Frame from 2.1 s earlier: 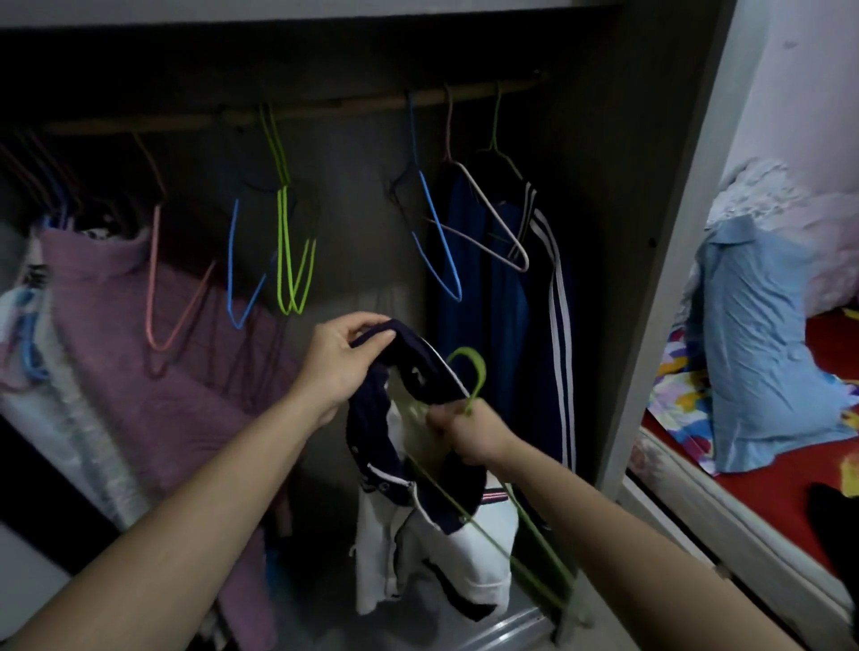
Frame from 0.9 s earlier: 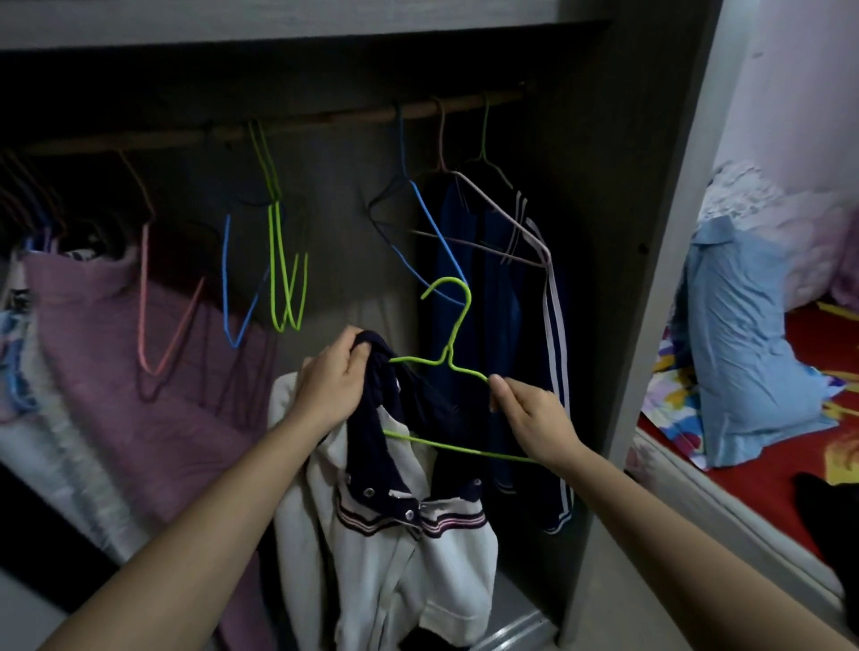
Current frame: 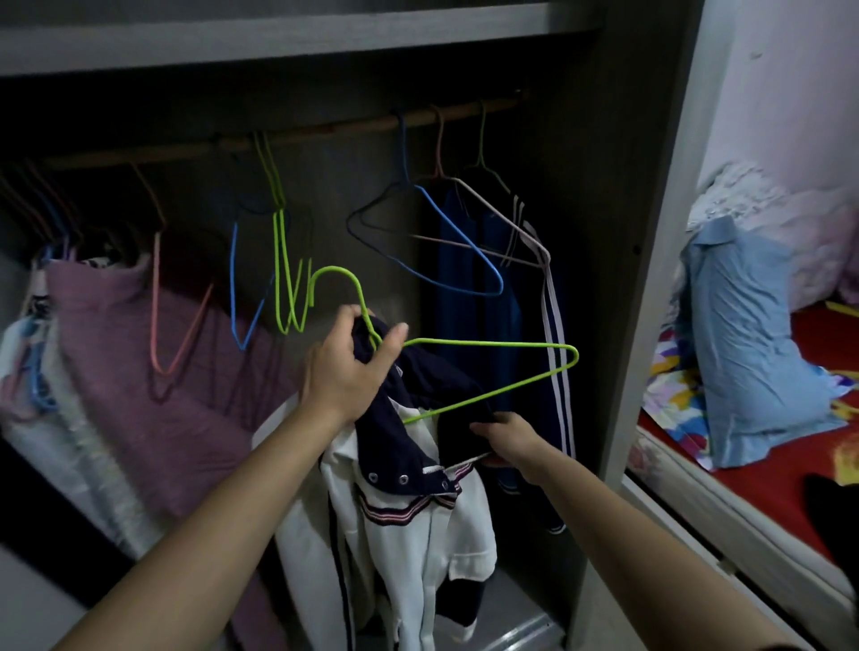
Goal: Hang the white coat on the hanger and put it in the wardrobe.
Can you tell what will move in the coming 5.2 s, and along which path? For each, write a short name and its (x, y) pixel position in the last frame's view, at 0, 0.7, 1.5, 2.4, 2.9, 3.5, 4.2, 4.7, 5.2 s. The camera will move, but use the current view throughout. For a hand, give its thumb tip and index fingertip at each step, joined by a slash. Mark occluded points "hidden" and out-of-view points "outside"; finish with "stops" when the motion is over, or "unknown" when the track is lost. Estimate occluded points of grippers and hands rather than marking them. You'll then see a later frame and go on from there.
white coat with navy collar: (389, 510) (389, 506) (427, 508) (425, 515) (497, 507) (530, 474) (546, 443) (559, 397) (515, 313)
green wire hanger: (409, 369) (386, 390) (417, 372) (419, 381) (470, 363) (531, 328) (538, 340) (533, 284) (480, 146)
blue wire hanger: (427, 242) (427, 242) (427, 242) (427, 242) (427, 242) (427, 242) (433, 214) (424, 231) (392, 239)
pale pink wire hanger: (472, 228) (472, 228) (472, 228) (472, 228) (472, 228) (472, 228) (471, 217) (437, 229) (402, 236)
left hand: (395, 328)/(371, 325) (398, 383)/(371, 375) (421, 354)/(413, 362) (322, 329)/(308, 361) (382, 400)/(368, 369) (383, 331)/(386, 323) (463, 253)/(499, 203) (422, 254)/(433, 234) (382, 272)/(401, 244)
right hand: (470, 422)/(478, 422) (522, 346)/(516, 328) (453, 418)/(469, 410) (448, 374)/(449, 370) (499, 359)/(495, 355) (564, 328)/(561, 325) (564, 339)/(562, 343) (552, 285)/(556, 295) (492, 140)/(494, 146)

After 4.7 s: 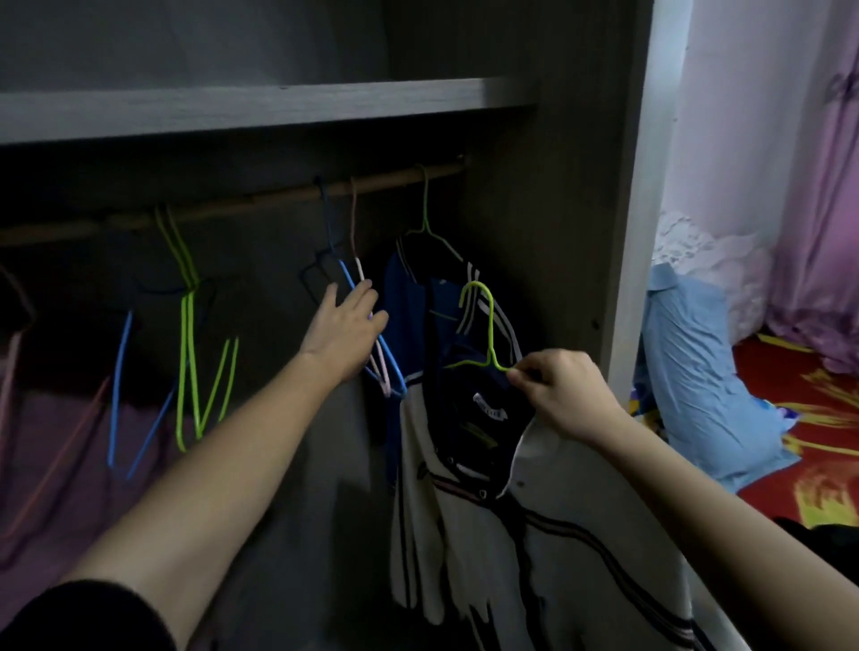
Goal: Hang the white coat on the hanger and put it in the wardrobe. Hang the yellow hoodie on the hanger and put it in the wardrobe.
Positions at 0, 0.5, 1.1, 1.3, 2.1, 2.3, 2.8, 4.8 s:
white coat with navy collar: (530, 523) (472, 399) (435, 407) (431, 424) (433, 434) stops
green wire hanger: (489, 373) (422, 216) (403, 253) stops
blue wire hanger: (360, 319) (321, 332) (327, 334) (324, 334) (330, 374) stops
pale pink wire hanger: (373, 322) (331, 334) (338, 332) (334, 337) (352, 364) stops
left hand: (363, 334)/(376, 310) (317, 358)/(339, 324) (314, 353)/(342, 337) (324, 352)/(350, 337) (574, 648)/(598, 576) outside unknown
right hand: (510, 372)/(515, 381) (434, 211)/(437, 216) (405, 266)/(418, 245) (433, 297)/(430, 255) outside unknown

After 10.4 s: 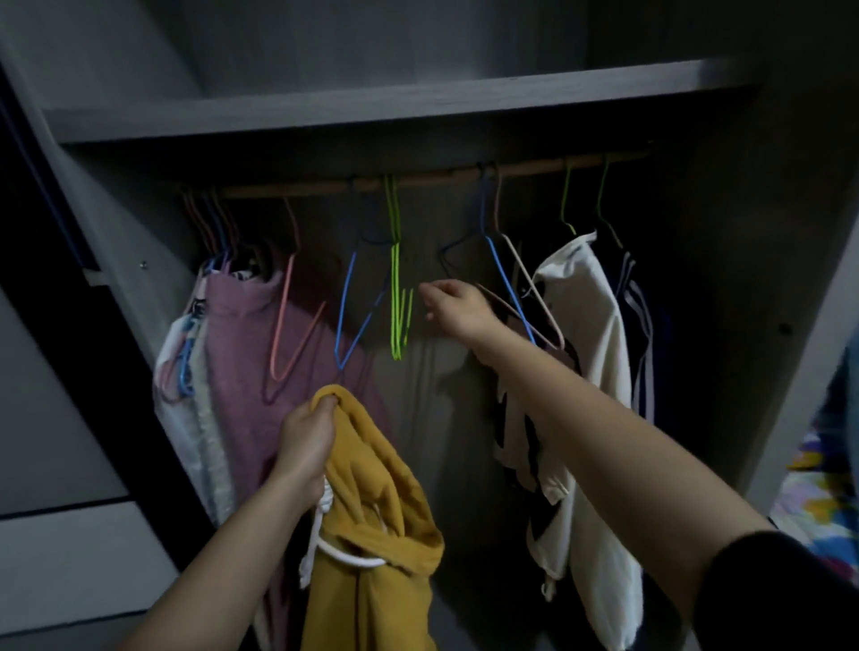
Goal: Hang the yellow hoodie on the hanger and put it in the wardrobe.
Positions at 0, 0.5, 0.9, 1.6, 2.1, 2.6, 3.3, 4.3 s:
yellow hoodie: (369, 530) (378, 500) (408, 514) (486, 628) outside (499, 613) (537, 595) (500, 633)
green wire hanger: (403, 298) (422, 263) (506, 301) (606, 542) (666, 643) (586, 642) (590, 607) (580, 580)
left hand: (332, 398)/(343, 408) (337, 391)/(349, 405) (379, 399)/(391, 413) (440, 434)/(440, 446) (446, 451)/(441, 469) (487, 440)/(486, 458) (504, 440)/(513, 425) (500, 452)/(509, 434)
right hand: (418, 284)/(420, 295) (425, 274)/(425, 289) (502, 368)/(505, 382) (620, 492)/(620, 524) (711, 615)/(699, 628) (571, 596)/(564, 636) (578, 529)/(562, 569) (582, 503)/(571, 554)

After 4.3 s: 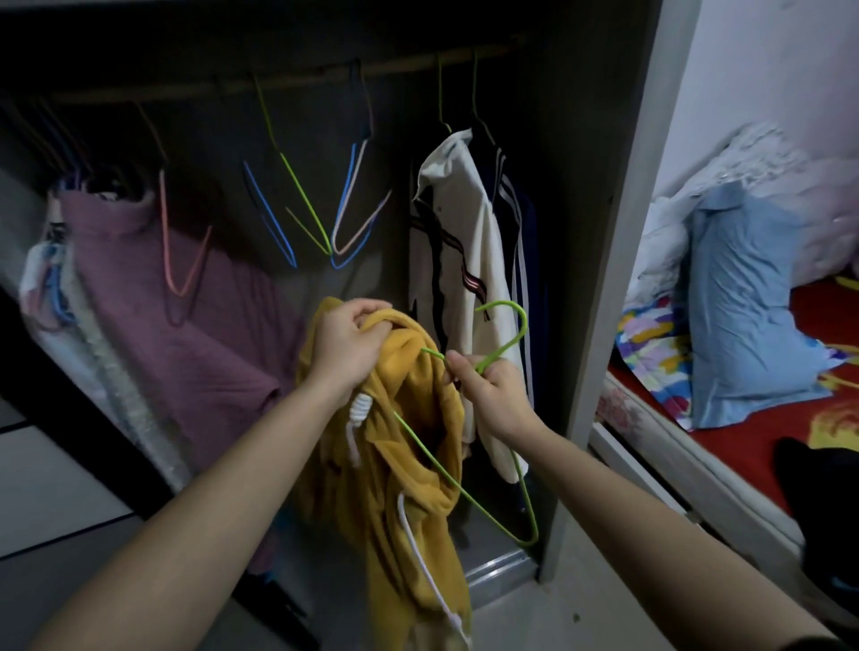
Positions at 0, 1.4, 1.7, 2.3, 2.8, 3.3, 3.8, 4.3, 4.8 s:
yellow hoodie: (396, 456) (412, 456) (403, 430) (391, 425) (381, 457) (381, 428) (393, 478) (435, 450) (414, 444)
green wire hanger: (463, 416) (487, 354) (449, 324) (443, 320) (393, 358) (379, 349) (434, 402) (407, 359) (418, 341)
left hand: (386, 324)/(392, 309) (466, 327)/(448, 337) (410, 280)/(404, 302) (411, 306)/(389, 289) (363, 362)/(355, 337) (349, 369)/(340, 340) (385, 449)/(399, 399) (375, 363)/(376, 365) (358, 302)/(351, 316)
right hand: (451, 350)/(446, 389) (505, 316)/(505, 349) (562, 359)/(615, 356) (455, 408)/(472, 404) (545, 373)/(530, 381) (492, 297)/(488, 315) (499, 296)/(494, 317) (454, 335)/(478, 356) (427, 349)/(437, 355)

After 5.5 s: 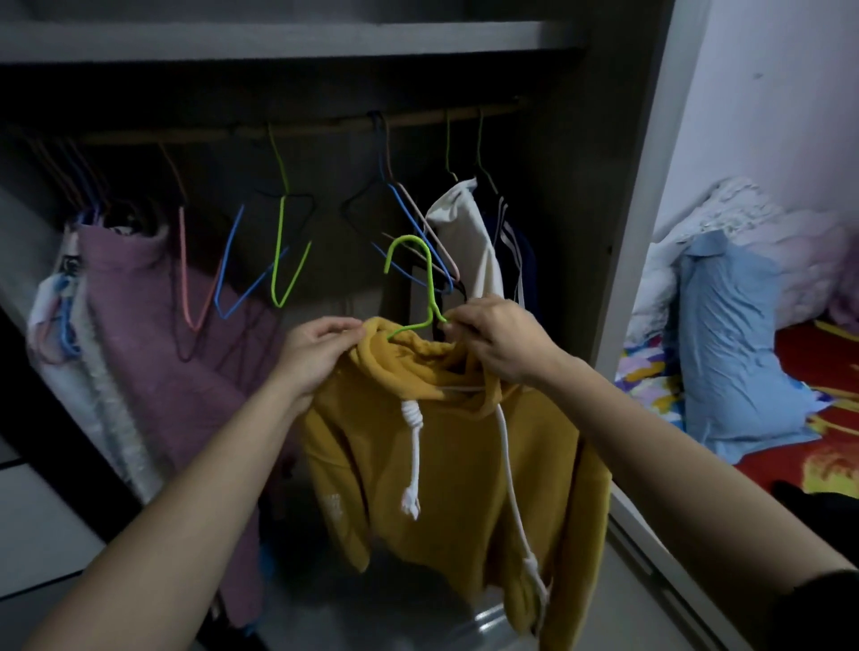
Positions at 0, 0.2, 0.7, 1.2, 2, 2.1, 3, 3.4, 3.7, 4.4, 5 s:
yellow hoodie: (456, 470) (454, 459) (412, 465) (439, 449) (468, 364) (463, 361) (369, 307) (392, 295) (405, 303) (400, 321) hidden
green wire hanger: (432, 329) (438, 349) (401, 319) (393, 315) (429, 255) (422, 257) (377, 157) (382, 178) (385, 178) (386, 186) hidden
blue wire hanger: (403, 235) (403, 235) (403, 235) (403, 235) (383, 231) (373, 231) (262, 266) (271, 266) (249, 249) (261, 280) hidden
pale pink wire hanger: (425, 232) (425, 232) (425, 232) (425, 232) (398, 238) (388, 239) (270, 268) (272, 264) (255, 248) (265, 272) hidden
green wire hanger: (287, 252) (287, 252) (287, 252) (287, 252) (287, 252) (287, 252) (214, 241) (206, 243) (205, 255) hidden hidden
blue wire hanger: (242, 264) (242, 264) (242, 264) (242, 264) (242, 264) (242, 264) (201, 256) (183, 254) (187, 274) hidden hidden
left hand: (364, 331)/(363, 330) (346, 336)/(350, 332) (353, 364)/(362, 332) (373, 310)/(370, 293) (381, 220)/(388, 212) (370, 217)/(374, 211) (250, 244)/(270, 208) (244, 233)/(272, 202) (291, 239)/(311, 209) (480, 356)/(468, 308) outside
right hand: (453, 324)/(447, 319) (460, 342)/(456, 338) (427, 319)/(432, 319) (451, 326)/(455, 333) (449, 284)/(458, 298) (437, 287)/(446, 298) (379, 166)/(376, 174) (383, 190)/(388, 190) (410, 225)/(418, 186) (584, 407)/(617, 364) unknown

